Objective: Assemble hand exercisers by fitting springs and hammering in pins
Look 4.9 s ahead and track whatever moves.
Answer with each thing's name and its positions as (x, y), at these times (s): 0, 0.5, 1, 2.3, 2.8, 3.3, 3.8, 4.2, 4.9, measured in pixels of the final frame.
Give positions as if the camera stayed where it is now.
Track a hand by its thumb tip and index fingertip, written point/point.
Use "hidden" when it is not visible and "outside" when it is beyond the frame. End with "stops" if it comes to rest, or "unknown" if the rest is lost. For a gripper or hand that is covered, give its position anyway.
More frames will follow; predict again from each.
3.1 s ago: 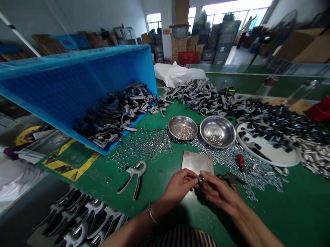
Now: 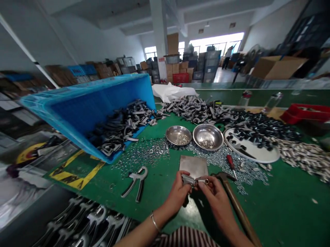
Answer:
steel coil spring: (203, 181) (175, 177) (152, 164) (184, 165) (185, 157) (189, 163) (192, 168) (192, 174) (184, 173)
short grey-black exerciser handle: (188, 181) (174, 195) (157, 171) (190, 174) (192, 172) (195, 178) (198, 182) (198, 188) (188, 187)
black adjustment knob screw: hidden hidden hidden hidden (256, 144) (207, 175) (205, 182) (200, 187) (194, 185)
left hand: (189, 186)/(188, 176) (177, 182)/(179, 185) (158, 162)/(161, 167) (192, 166)/(192, 171) (191, 158)/(194, 164) (195, 164)/(196, 170) (197, 172)/(195, 175) (196, 178)/(195, 181) (189, 177)/(189, 179)
right hand: (199, 182)/(201, 180) (179, 169)/(177, 171) (174, 156)/(174, 157) (225, 164)/(221, 161) (246, 145)/(247, 145) (208, 180)/(209, 176) (205, 187)/(204, 184) (201, 182)/(199, 205) (193, 187)/(194, 197)

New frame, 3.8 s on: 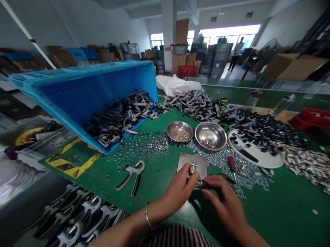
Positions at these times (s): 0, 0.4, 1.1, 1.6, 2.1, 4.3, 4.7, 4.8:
wooden-handled claw hammer: (227, 179) (227, 179) (227, 179) (227, 179) (227, 179) (223, 185) (226, 197) (224, 190)
steel coil spring: (193, 168) (191, 175) (183, 172) (191, 184) (189, 180) (198, 159) stops
short grey-black exerciser handle: (197, 184) (198, 190) (186, 188) (193, 192) (193, 195) (187, 162) (191, 160) (191, 161)
black adjustment knob screw: (205, 185) (199, 189) (193, 186) (195, 190) (196, 193) (193, 168) stops
left hand: (197, 173)/(195, 176) (196, 179)/(194, 182) (188, 177)/(188, 179) (194, 183)/(195, 183) (194, 183)/(192, 187) (210, 139)/(212, 140) (191, 155)/(190, 155) (191, 156)/(190, 157)
right hand: (204, 189)/(204, 186) (200, 183)/(197, 207) (192, 188)/(191, 198) (196, 186)/(193, 204) (195, 198)/(193, 206) (227, 193)/(225, 190) (231, 204)/(228, 206) (225, 190)/(224, 196)

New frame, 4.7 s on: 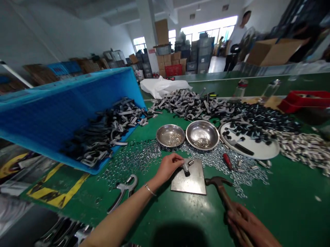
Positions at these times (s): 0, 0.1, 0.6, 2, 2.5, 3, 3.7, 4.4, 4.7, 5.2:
wooden-handled claw hammer: (227, 200) (224, 192) (222, 180) (227, 183) stops
steel coil spring: (191, 163) (191, 162) (191, 163) hidden hidden (211, 202) (201, 199) (205, 206) (213, 222) (196, 170)
short grey-black exerciser handle: (185, 167) (185, 166) (185, 168) hidden hidden hidden (195, 212) (194, 220) (186, 193) (179, 169)
black adjustment knob screw: (187, 174) (187, 173) (186, 173) hidden hidden hidden hidden hidden hidden (195, 184)
hooked grey-black exerciser handle: hidden hidden hidden hidden (161, 105) (197, 223) (200, 219) (197, 220) (199, 228) (187, 176)
left hand: (184, 161)/(182, 160) (184, 161)/(183, 162) (189, 166)/(187, 162) (176, 113)/(176, 110) (159, 98)/(157, 97) (189, 246)/(197, 242) (192, 205)/(192, 210) (191, 212)/(190, 203) outside/(194, 213) (199, 151)/(196, 150)
right hand: (231, 211)/(229, 212) (223, 196)/(224, 202) (220, 188)/(217, 182) unknown

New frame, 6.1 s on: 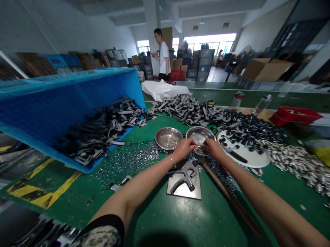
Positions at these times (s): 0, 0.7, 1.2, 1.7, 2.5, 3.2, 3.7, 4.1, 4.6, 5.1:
wooden-handled claw hammer: (224, 191) (224, 191) (207, 168) (207, 175) (229, 199) stops
red-handled screwdriver: (224, 169) (224, 169) (224, 169) (224, 169) (223, 167) (198, 164) (194, 164) (193, 154) (208, 162) (197, 168)
steel coil spring: (193, 174) (192, 174) (193, 174) (189, 174) (184, 173) (180, 170) stops
short grey-black exerciser handle: (177, 172) (183, 177) (184, 178) (186, 180) (192, 192) (175, 192) (176, 192) (175, 193) (174, 191) (175, 189)
left hand: (196, 146)/(196, 147) (187, 169)/(184, 171) (188, 172)/(187, 173) (186, 183)/(189, 174) (178, 173)/(178, 164) (179, 184)/(177, 174) (179, 184)/(176, 175) (180, 183)/(177, 176) (175, 176)/(175, 180) (182, 188)/(179, 175)
right hand: (201, 144)/(203, 143) (197, 167)/(198, 171) (205, 173)/(207, 171) (211, 181)/(209, 181) (224, 169)/(230, 174) (193, 162)/(196, 164) (188, 164)/(191, 165) (187, 153)/(189, 157) (199, 161)/(198, 164) (190, 168)/(193, 170)

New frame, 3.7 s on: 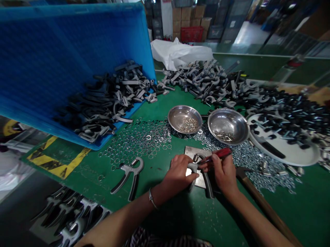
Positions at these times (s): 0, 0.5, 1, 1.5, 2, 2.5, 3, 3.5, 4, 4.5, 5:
red-handled screwdriver: (218, 156) (219, 144) (243, 159) (223, 161) (233, 149) (248, 143) (251, 152) (253, 161) stops
left hand: (197, 174)/(193, 165) (198, 174)/(194, 165) (196, 169)/(194, 172) (200, 180)/(196, 164) (200, 178)/(195, 165) (188, 126)/(186, 124) unknown
right hand: (212, 155)/(215, 157) (213, 143)/(213, 147) (234, 156)/(228, 159) (215, 161)/(216, 163) (224, 150)/(219, 156) (241, 145)/(240, 146) (187, 127)/(188, 124) (192, 120)/(192, 120) (218, 171)/(216, 174) (207, 170)/(204, 170) (204, 173)/(199, 170)

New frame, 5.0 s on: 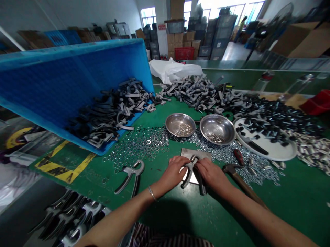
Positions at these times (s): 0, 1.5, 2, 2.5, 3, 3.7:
wooden-handled claw hammer: (247, 190) (247, 190) (242, 182) (217, 171) (229, 180) (232, 158)
left hand: (186, 168)/(191, 163) (210, 197)/(207, 198) (183, 171)/(184, 173) (186, 157)/(187, 159) (192, 154)/(191, 156) (185, 163)/(187, 160)
right hand: (198, 170)/(194, 168) (216, 197)/(212, 195) (242, 191)/(243, 190) (217, 174)/(217, 188) (229, 183)/(223, 193) (232, 169)/(228, 175)

